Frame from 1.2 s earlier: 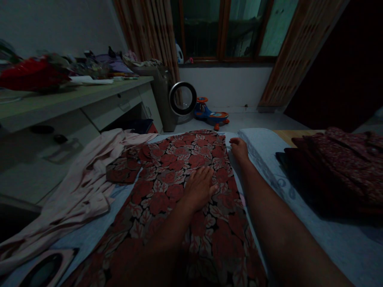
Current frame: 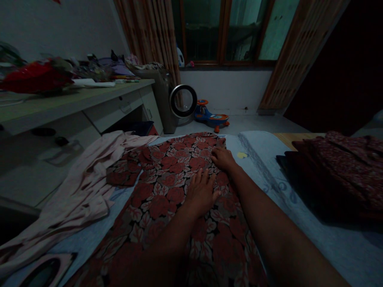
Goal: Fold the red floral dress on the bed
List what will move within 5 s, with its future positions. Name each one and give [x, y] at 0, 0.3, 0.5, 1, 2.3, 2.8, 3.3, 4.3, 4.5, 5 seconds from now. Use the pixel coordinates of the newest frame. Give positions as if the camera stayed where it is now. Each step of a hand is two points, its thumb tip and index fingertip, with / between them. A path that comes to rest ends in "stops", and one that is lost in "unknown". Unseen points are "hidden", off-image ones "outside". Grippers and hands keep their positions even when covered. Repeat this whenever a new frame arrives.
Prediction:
red floral dress: [183, 196] [182, 196] [183, 197] [183, 197] [182, 196] [182, 197] [182, 198] [181, 211] stops
left hand: [219, 192]/[215, 175] [218, 189]/[214, 173] [202, 175]/[202, 165] [198, 176]/[205, 174] [219, 191]/[216, 175] [219, 192]/[216, 175] [220, 192]/[216, 176] [226, 198]/[228, 185] [227, 201]/[228, 185] [228, 201]/[230, 185]
right hand: [211, 157]/[210, 154] [211, 156]/[211, 148] [216, 150]/[213, 146] [212, 156]/[211, 154] [214, 156]/[215, 156] [217, 154]/[218, 148] [217, 155]/[217, 152] [234, 229]/[226, 205] [239, 251]/[229, 220] outside/[236, 261]

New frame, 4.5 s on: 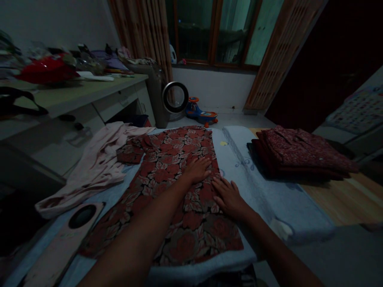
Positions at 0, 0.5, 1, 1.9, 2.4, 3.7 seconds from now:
left hand: [210, 172]/[211, 162] [211, 171]/[212, 162] [206, 200]/[206, 185] [195, 193]/[196, 181] [193, 199]/[193, 184] [118, 209]/[115, 194]
right hand: [215, 197]/[211, 182] [219, 222]/[213, 201] [212, 219]/[207, 197] [212, 207]/[204, 194] [201, 210]/[198, 194] [190, 213]/[188, 192]

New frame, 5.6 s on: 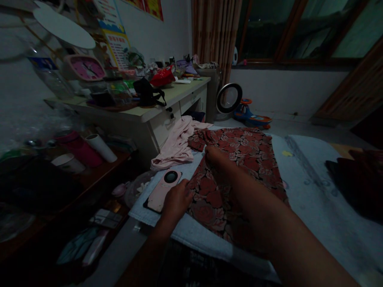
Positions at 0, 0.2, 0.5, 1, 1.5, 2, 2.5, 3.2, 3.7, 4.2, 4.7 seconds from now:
red floral dress: [236, 171] [239, 172] [245, 173] [247, 174] [247, 173] [248, 175] stops
left hand: [191, 193]/[191, 187] [193, 194]/[193, 186] [207, 204]/[211, 201] [222, 217]/[229, 213] [223, 220]/[230, 218] [236, 249]/[239, 233] [222, 221]/[233, 219] [227, 228]/[234, 230] [229, 228]/[233, 228] [241, 214]/[251, 207] [241, 215]/[252, 213]
right hand: [206, 156]/[203, 154] [213, 152]/[210, 153] [221, 153]/[221, 155] [233, 161]/[231, 159] [237, 166]/[234, 161] [241, 177]/[236, 173] [236, 198]/[231, 197] [251, 211]/[246, 207] [265, 208]/[262, 199] [280, 209]/[284, 209] [274, 200]/[273, 193]

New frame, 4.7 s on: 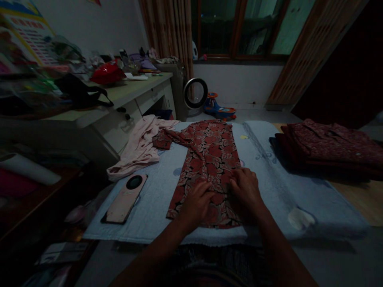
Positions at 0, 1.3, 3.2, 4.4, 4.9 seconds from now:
right hand: [232, 178]/[232, 173] [196, 153]/[193, 149] unknown

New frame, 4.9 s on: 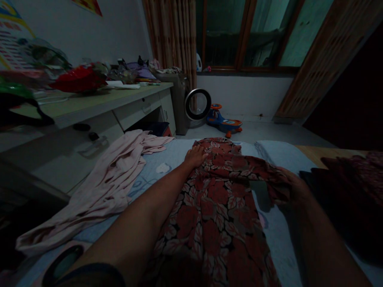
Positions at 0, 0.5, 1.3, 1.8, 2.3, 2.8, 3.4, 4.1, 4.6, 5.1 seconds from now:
red floral dress: [218, 201] [218, 203] [217, 204] [215, 204] [218, 210] [215, 206] [219, 208] [218, 207] [215, 206] [214, 204]
right hand: [271, 173]/[266, 173] [262, 183]/[266, 180] [285, 180]/[286, 181] [286, 180]/[279, 178] [312, 208]/[302, 202] [275, 209]/[277, 210] [290, 200]/[289, 202] [302, 186]/[288, 187] [284, 184]/[283, 184] [298, 197]/[291, 191]

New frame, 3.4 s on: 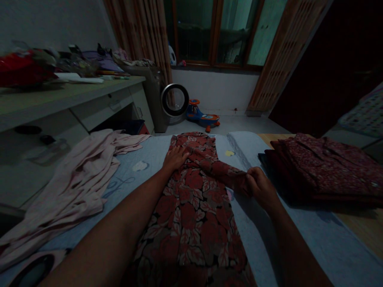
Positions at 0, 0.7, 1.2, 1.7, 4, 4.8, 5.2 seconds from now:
right hand: [247, 176]/[247, 177] [253, 164]/[246, 166] [246, 165]/[246, 165] [256, 173]/[252, 170] [252, 168]/[252, 161] [230, 171]/[230, 171] [228, 171]/[227, 173]

